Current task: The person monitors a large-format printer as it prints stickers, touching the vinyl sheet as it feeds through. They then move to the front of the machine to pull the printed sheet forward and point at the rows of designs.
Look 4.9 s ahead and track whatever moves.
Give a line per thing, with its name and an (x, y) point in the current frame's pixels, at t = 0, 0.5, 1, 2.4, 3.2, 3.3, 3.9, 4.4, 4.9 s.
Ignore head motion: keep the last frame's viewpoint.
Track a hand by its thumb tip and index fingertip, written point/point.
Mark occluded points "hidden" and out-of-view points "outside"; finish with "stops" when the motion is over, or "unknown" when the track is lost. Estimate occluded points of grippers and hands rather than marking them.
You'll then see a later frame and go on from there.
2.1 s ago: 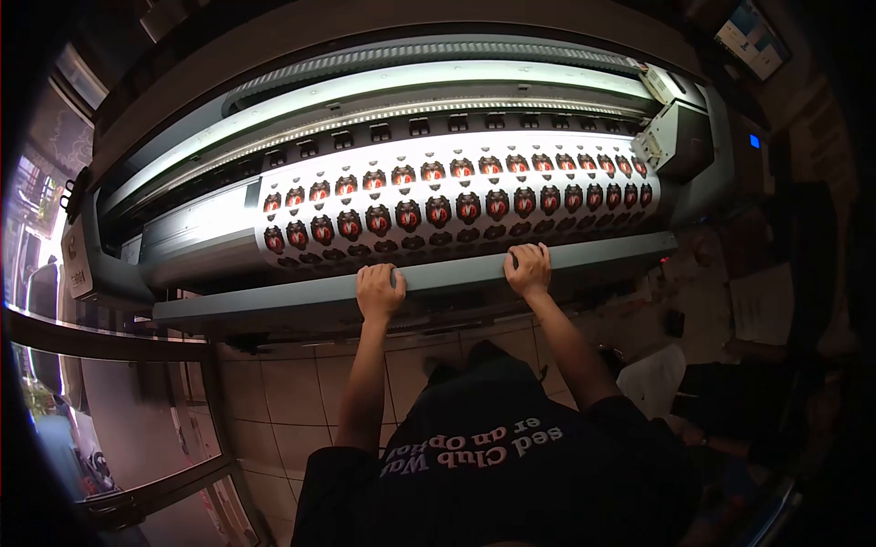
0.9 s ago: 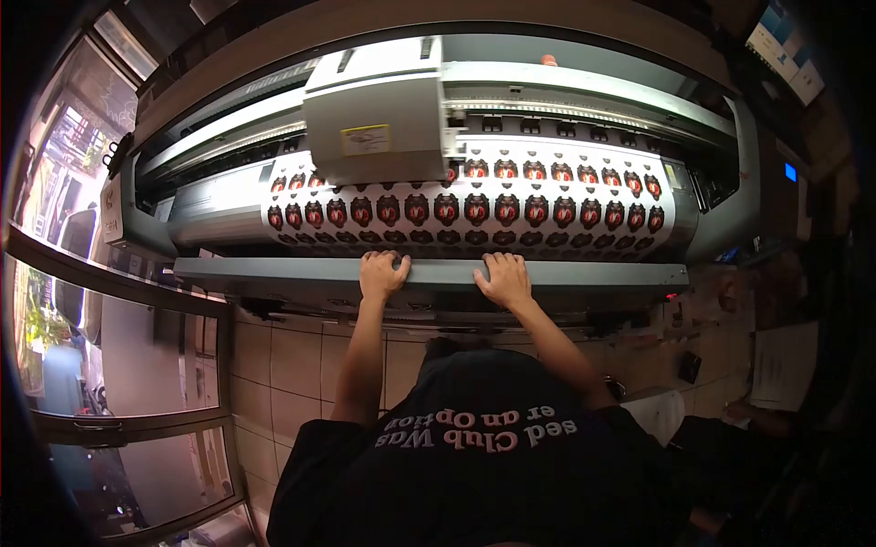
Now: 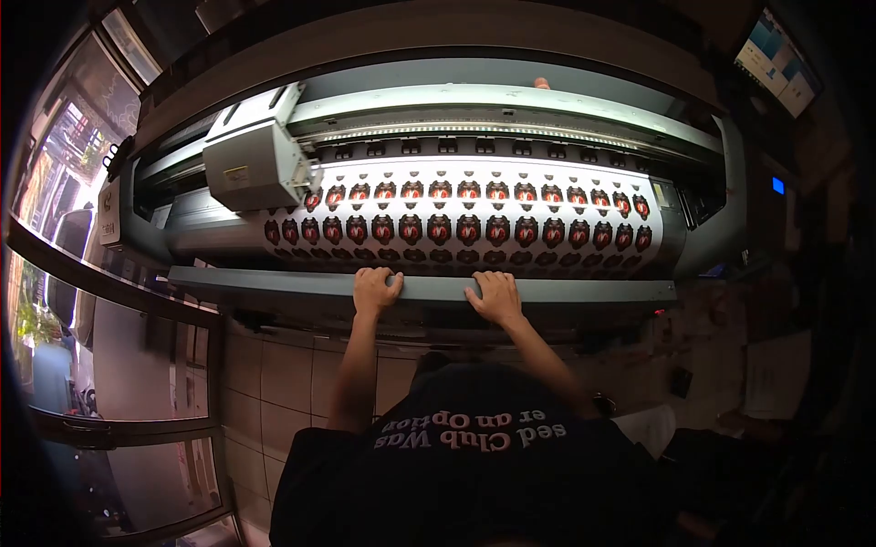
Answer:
right hand: (468, 289)/(478, 278) (468, 290)/(476, 275) (468, 290)/(476, 275) (464, 274)/(477, 278) stops

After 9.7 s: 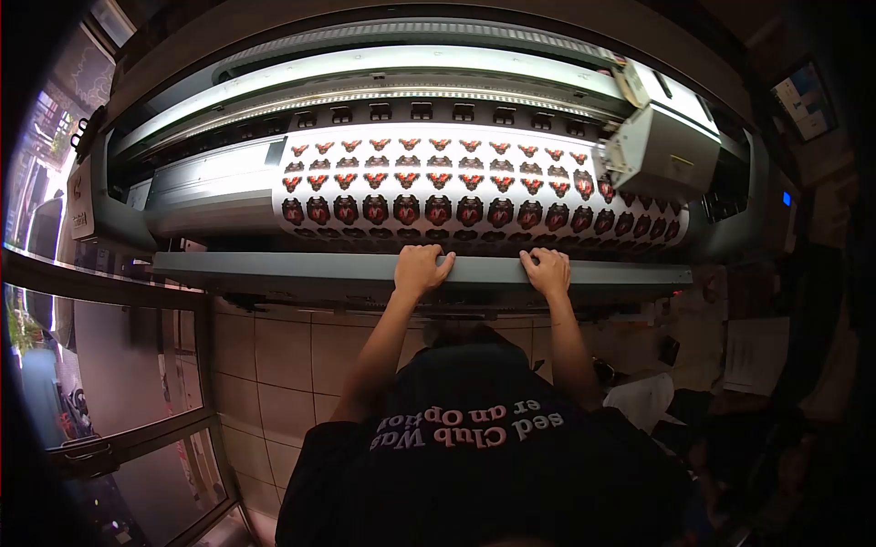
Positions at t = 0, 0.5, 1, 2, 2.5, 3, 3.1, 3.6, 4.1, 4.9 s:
right hand: (523, 253)/(532, 259) (523, 253)/(533, 257) (523, 253)/(533, 257) (528, 248)/(536, 253) (527, 247)/(535, 255) (527, 248)/(535, 254) (527, 248)/(535, 254) (526, 250)/(535, 252) (526, 251)/(534, 256) (534, 276)/(538, 258)

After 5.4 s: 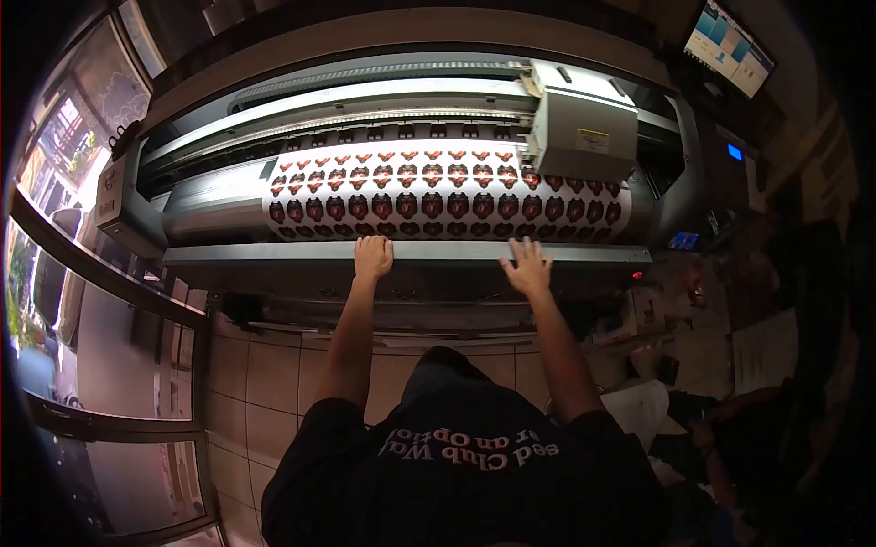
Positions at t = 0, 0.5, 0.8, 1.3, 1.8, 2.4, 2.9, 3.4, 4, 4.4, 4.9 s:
left hand: (389, 242)/(385, 241) (390, 244)/(384, 241) (392, 245)/(384, 239) (399, 248)/(387, 239) (403, 252)/(389, 238) stops

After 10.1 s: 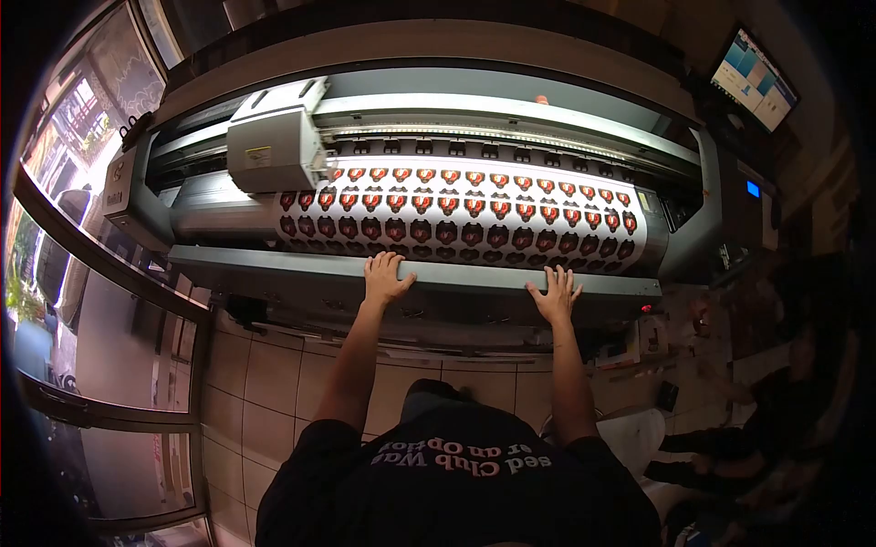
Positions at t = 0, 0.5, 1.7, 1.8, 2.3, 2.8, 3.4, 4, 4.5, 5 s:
left hand: (414, 275)/(401, 257) (413, 275)/(400, 256) (413, 275)/(401, 257) (413, 275)/(401, 257) (409, 262)/(397, 258) (405, 253)/(396, 259) stops

